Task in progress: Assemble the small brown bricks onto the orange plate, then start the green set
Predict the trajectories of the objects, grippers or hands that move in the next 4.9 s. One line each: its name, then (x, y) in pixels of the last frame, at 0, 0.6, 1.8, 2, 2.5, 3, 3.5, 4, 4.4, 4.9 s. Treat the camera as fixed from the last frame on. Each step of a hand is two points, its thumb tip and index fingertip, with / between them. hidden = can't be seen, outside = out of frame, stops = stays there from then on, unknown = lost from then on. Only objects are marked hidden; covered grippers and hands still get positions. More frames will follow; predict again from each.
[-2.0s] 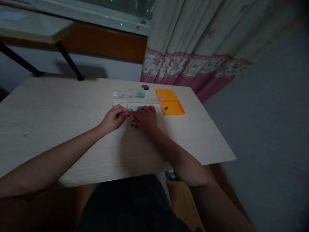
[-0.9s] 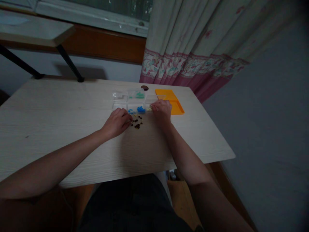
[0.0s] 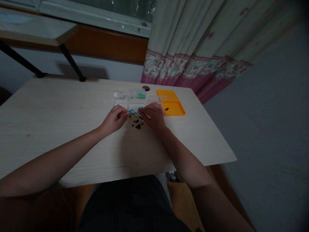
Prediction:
left hand: (128, 114)/(128, 115) (129, 114)/(127, 118) (130, 121)/(137, 116) (130, 120)/(136, 116) (131, 121)/(133, 119) (131, 120)/(131, 119) (131, 117)/(129, 113) (128, 117)/(129, 111) (129, 117)/(130, 111) (129, 119)/(134, 113)
right hand: (140, 112)/(139, 111) (131, 118)/(129, 116) (149, 105)/(148, 104) (149, 105)/(149, 105) (153, 104)/(152, 106) (153, 105)/(153, 107) (137, 116)/(135, 114) (132, 119)/(131, 117) (132, 120)/(131, 119) (138, 114)/(137, 114)

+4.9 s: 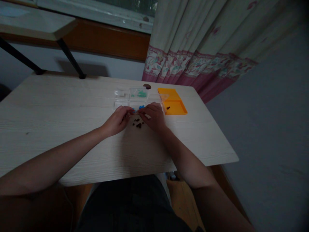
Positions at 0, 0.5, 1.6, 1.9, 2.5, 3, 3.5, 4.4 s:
left hand: (130, 117)/(134, 111) (132, 122)/(137, 118) (133, 122)/(133, 121) (133, 121)/(133, 121) (131, 118)/(133, 117) (130, 114)/(130, 114) stops
right hand: (139, 113)/(138, 113) (146, 106)/(145, 107) (155, 104)/(154, 105) (155, 104)/(155, 106) (155, 103)/(156, 105) (136, 115)/(134, 113) (133, 115)/(131, 114) (133, 116)/(132, 116)

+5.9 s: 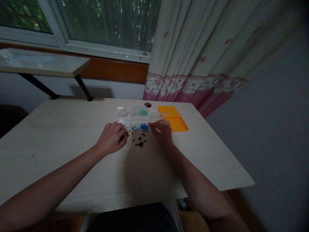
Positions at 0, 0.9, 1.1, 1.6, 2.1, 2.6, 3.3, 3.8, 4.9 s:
left hand: (126, 137)/(125, 136) (127, 138)/(125, 138) (128, 138)/(126, 138) (128, 134)/(128, 135) (128, 133)/(127, 135) (129, 133)/(128, 135) (131, 132)/(130, 137) (132, 132)/(130, 138) (132, 138)/(137, 131)
right hand: (150, 125)/(149, 125) (153, 123)/(152, 123) (154, 123)/(152, 123) (157, 122)/(156, 122) (157, 123)/(156, 124) (153, 123)/(151, 124) (134, 137)/(132, 134) (135, 136)/(133, 134) (146, 126)/(145, 126)

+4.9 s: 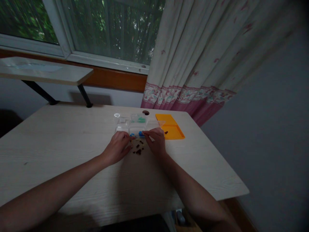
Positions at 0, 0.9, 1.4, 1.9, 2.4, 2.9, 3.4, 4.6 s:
left hand: (130, 146)/(136, 138) (131, 147)/(135, 144) (129, 146)/(133, 145) (133, 148)/(134, 146) (132, 146)/(131, 146) (131, 144)/(133, 145) (132, 149)/(132, 147) (132, 148)/(133, 149)
right hand: (145, 133)/(143, 133) (152, 128)/(150, 128) (154, 127)/(153, 126) (155, 126)/(154, 126) (154, 129)/(153, 129) (155, 129)/(153, 129) (154, 129)/(153, 130) (151, 129)/(150, 130)

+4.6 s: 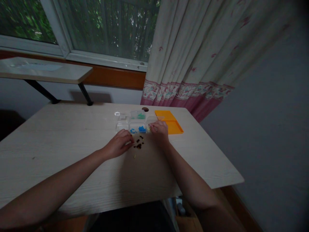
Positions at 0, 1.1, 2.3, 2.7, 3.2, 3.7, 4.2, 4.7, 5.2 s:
left hand: (133, 143)/(133, 144) (131, 141)/(131, 143) (131, 143)/(129, 143) (130, 137)/(129, 138) (130, 133)/(128, 134) (130, 134)/(130, 132) (131, 135)/(131, 134) (130, 135)/(132, 133) (131, 139)/(134, 137)
right hand: (151, 125)/(149, 126) (152, 125)/(150, 125) (152, 125)/(150, 126) (151, 125)/(149, 126) (139, 132)/(137, 133) (134, 139)/(131, 136) (133, 140)/(131, 140) (139, 133)/(137, 134) (150, 125)/(149, 125)

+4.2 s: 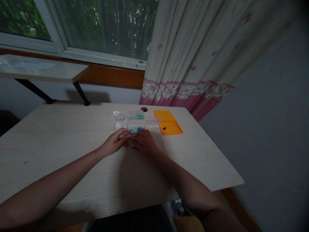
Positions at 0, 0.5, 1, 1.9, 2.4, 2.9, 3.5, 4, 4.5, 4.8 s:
left hand: (129, 136)/(129, 135) (128, 136)/(130, 134) (129, 140)/(132, 139) (132, 147)/(135, 145) (132, 148)/(135, 145) (132, 149)/(138, 142) (132, 148)/(136, 141) (132, 148)/(136, 141) (131, 148)/(140, 145) (131, 150)/(140, 149)
right hand: (131, 141)/(129, 141) (137, 135)/(135, 135) (149, 125)/(148, 126) (150, 126)/(150, 126) (151, 126)/(150, 126) (150, 126)/(149, 126) (140, 135)/(142, 136) (139, 136)/(142, 137) (150, 125)/(150, 127) (150, 126)/(150, 127)

